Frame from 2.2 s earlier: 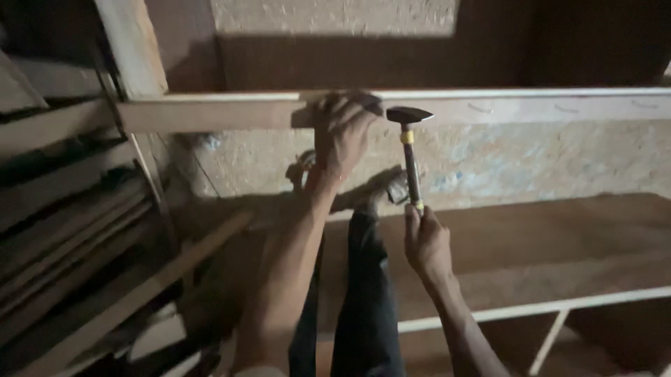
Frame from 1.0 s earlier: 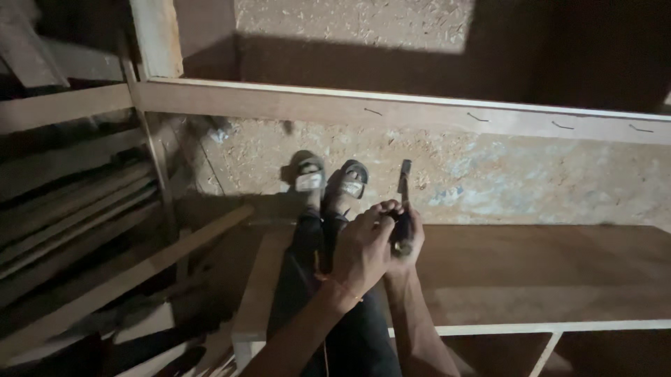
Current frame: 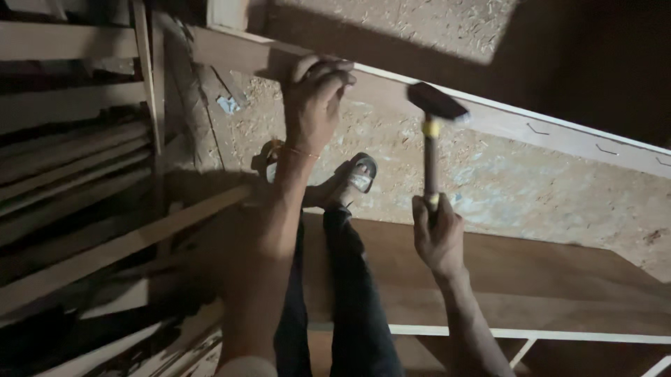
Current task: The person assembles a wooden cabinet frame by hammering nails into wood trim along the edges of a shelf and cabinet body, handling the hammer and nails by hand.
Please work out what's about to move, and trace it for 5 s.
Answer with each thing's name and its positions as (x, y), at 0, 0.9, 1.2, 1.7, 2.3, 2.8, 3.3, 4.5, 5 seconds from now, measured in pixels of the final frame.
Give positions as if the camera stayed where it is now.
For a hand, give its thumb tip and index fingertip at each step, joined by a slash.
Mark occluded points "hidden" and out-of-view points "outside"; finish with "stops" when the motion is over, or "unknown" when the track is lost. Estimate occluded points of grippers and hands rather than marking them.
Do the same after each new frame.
hammer with yellow-banded handle: (431, 152) (433, 163) (447, 139) (391, 196) (392, 185) (365, 132) (332, 106) (364, 164) (338, 175)
small blue nail box: hidden hidden hidden (367, 236) hidden hidden hidden (323, 212) hidden
thin metal nail: hidden hidden hidden hidden hidden hidden (273, 57) (251, 48) (251, 48)
left hand: (342, 83)/(349, 80) (353, 83)/(357, 73) (334, 97)/(329, 70) (349, 239)/(347, 224) (277, 170)/(282, 148) (268, 49)/(260, 50) (281, 57)/(277, 56) (307, 231)/(305, 217) (282, 211)/(275, 198)
right hand: (418, 200)/(426, 211) (400, 187)/(400, 188) (403, 193)/(399, 212) (387, 211)/(372, 217) (369, 213)/(359, 223) (352, 195)/(354, 209) (343, 169)/(353, 181) (346, 204)/(326, 198) (354, 190)/(343, 200)

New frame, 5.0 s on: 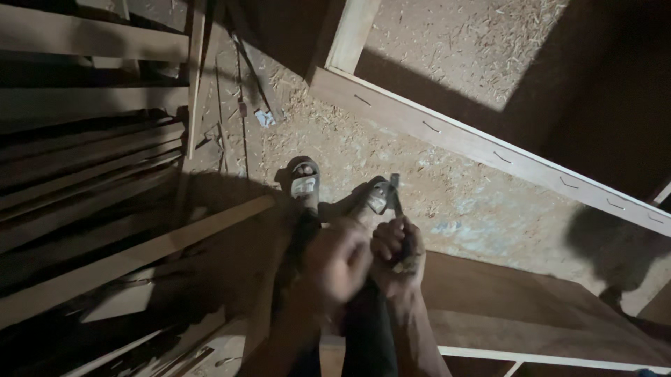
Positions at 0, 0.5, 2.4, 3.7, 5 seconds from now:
hammer with yellow-banded handle: (398, 207) (407, 142) hidden outside outside
left hand: (366, 239)/(364, 227) (327, 89)/(332, 82) (541, 228)/(534, 213) outside outside
right hand: (412, 222)/(403, 230) (410, 207)/(401, 227) (516, 344)/(501, 352) outside outside

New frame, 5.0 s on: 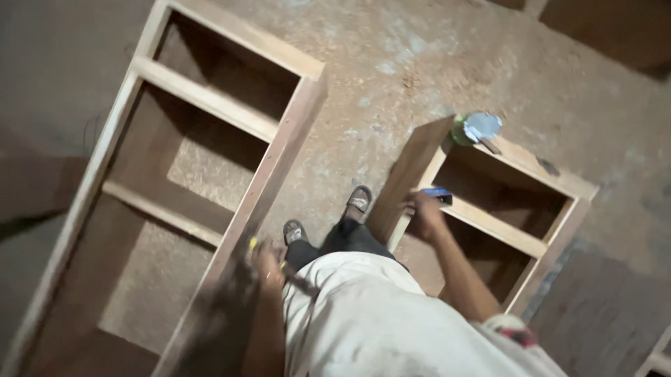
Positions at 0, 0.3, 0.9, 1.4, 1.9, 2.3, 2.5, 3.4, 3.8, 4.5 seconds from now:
hammer with yellow-banded handle: (278, 267) (324, 180) (358, 141) (343, 146) (322, 127) (374, 90) (315, 134) (335, 124) (343, 167) (323, 156)
left hand: (269, 229)/(268, 228) (325, 164)/(323, 168) (294, 148)/(274, 144) (296, 137)/(279, 127) (298, 135)/(281, 125) (300, 132)/(280, 119) (296, 160)/(263, 140) (276, 184)/(250, 173) (273, 185)/(254, 186) (274, 183)/(258, 187)
right hand: (405, 189)/(398, 189) (315, 213)/(325, 222) (354, 167)/(356, 166) (350, 174)/(352, 175) (338, 158)/(341, 161) (350, 148)/(349, 154) (330, 152)/(336, 157) (339, 145)/(345, 158) (349, 187)/(355, 198) (328, 183)/(332, 186)

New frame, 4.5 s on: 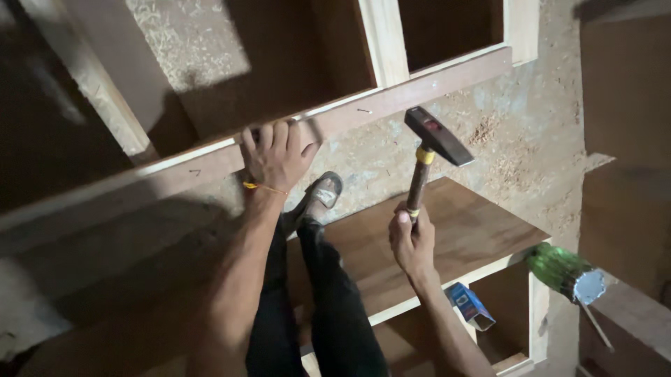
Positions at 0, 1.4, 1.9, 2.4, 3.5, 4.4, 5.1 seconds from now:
hammer with yellow-banded handle: (421, 170) (419, 180) (401, 188) (435, 157) (405, 166) (510, 254) (546, 237)
left hand: (318, 137)/(293, 125) (328, 141)/(293, 125) (351, 128)/(336, 116) (359, 133)/(337, 106) (354, 124)/(347, 109) (364, 126)/(347, 109) (351, 125)/(344, 114)
right hand: (400, 209)/(395, 214) (402, 222)/(384, 236) (387, 230)/(374, 244) (418, 204)/(404, 216) (405, 207)/(403, 216) (408, 199)/(405, 197) (466, 211)/(444, 206)

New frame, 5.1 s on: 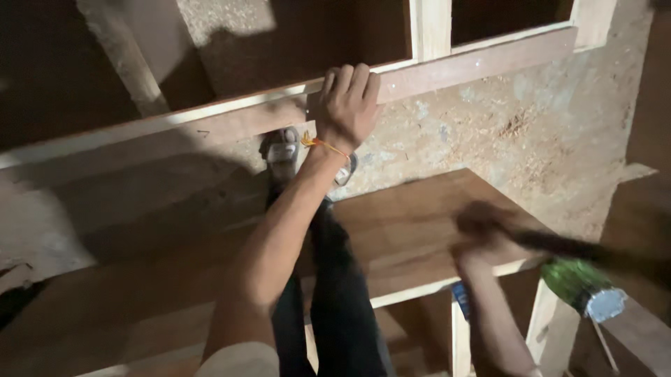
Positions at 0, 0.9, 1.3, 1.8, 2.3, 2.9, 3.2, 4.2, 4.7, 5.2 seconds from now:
hammer with yellow-banded handle: (577, 249) (397, 175) (372, 178) (455, 292) (347, 153) (421, 191) (377, 186) (370, 324) (293, 154) (317, 170)
left hand: (376, 99)/(369, 84) (299, 127)/(271, 83) (305, 124)/(282, 83) (307, 124)/(281, 80) (309, 121)/(286, 76) (316, 121)/(294, 72) (312, 122)/(290, 62) (238, 138)/(198, 96) (227, 137)/(187, 88) (137, 162)/(99, 105)
right hand: (489, 209)/(464, 199) (384, 229)/(383, 242) (354, 227)/(350, 238) (365, 246)/(361, 238) (354, 209)/(353, 217) (360, 208)/(364, 213) (357, 225)/(354, 244) (296, 267)/(294, 255) (312, 216)/(318, 211) (310, 214)/(313, 227)

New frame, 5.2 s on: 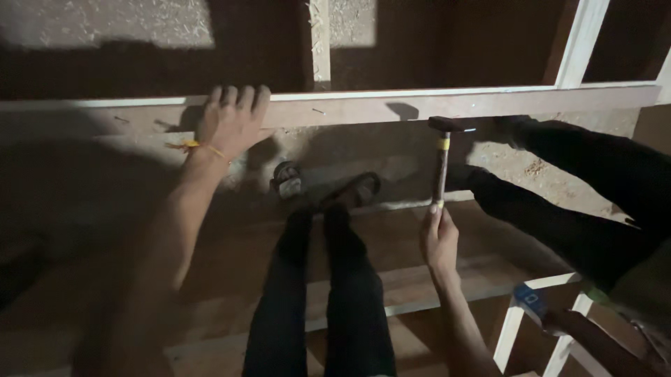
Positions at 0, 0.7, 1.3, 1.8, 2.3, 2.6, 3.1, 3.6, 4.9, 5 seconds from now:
hammer with yellow-banded handle: (441, 165) (398, 162) (362, 160) (355, 202) (392, 151) (295, 139) (352, 175) (283, 197) (288, 172) (273, 171)
left hand: (284, 134)/(266, 77) (288, 121)/(277, 76) (295, 124)/(284, 72) (243, 128)/(215, 74) (237, 124)/(208, 70) (223, 113)/(207, 72) (220, 106)/(215, 71) (195, 153)/(170, 92) (167, 145)/(145, 106) (170, 149)/(148, 104)
right hand: (431, 202)/(422, 216) (410, 221)/(402, 217) (370, 202)/(374, 206) (379, 239)/(384, 249) (362, 201)/(355, 192) (319, 192)/(323, 195) (334, 218)/(340, 217) (297, 227)/(305, 217) (277, 205)/(249, 218) (273, 207)/(244, 219)

